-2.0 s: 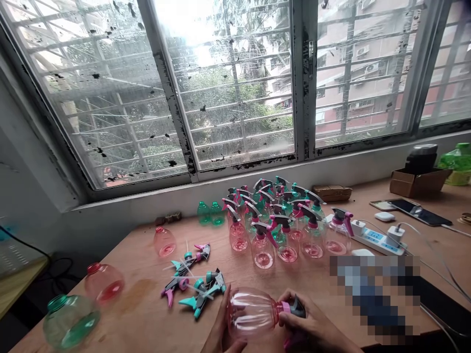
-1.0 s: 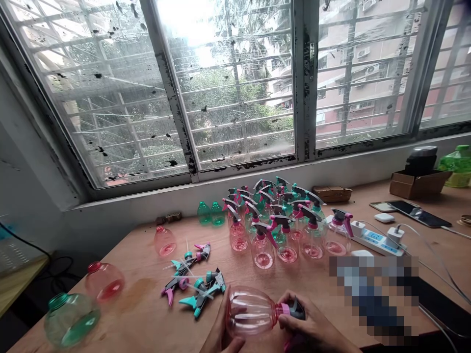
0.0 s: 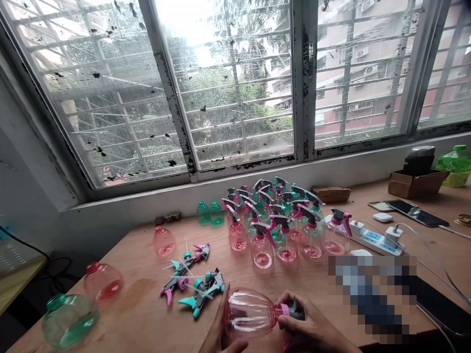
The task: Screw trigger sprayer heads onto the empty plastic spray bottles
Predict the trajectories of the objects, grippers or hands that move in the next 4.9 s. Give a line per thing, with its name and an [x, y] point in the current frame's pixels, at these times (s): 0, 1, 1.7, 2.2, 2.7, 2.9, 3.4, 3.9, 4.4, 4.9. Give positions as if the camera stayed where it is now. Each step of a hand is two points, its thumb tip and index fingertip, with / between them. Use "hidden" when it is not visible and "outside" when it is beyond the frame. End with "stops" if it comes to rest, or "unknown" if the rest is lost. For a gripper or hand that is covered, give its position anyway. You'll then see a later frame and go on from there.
left hand: [242, 343]/[229, 286] [241, 338]/[228, 287] [239, 337]/[229, 289] [239, 333]/[230, 288] [242, 332]/[229, 285] [247, 338]/[228, 283] [249, 340]/[231, 284] [249, 340]/[230, 284] [249, 340]/[231, 284] [250, 345]/[231, 285]

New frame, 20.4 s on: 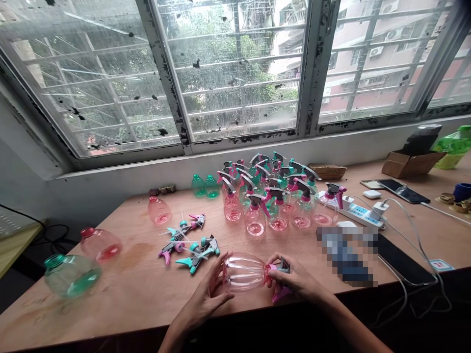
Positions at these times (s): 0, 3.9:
pink translucent plastic bottle: [244, 272] [232, 219]
pink and grey trigger sprayer head: [282, 269] [232, 199]
left hand: [233, 297]/[227, 254] [237, 227]/[230, 219]

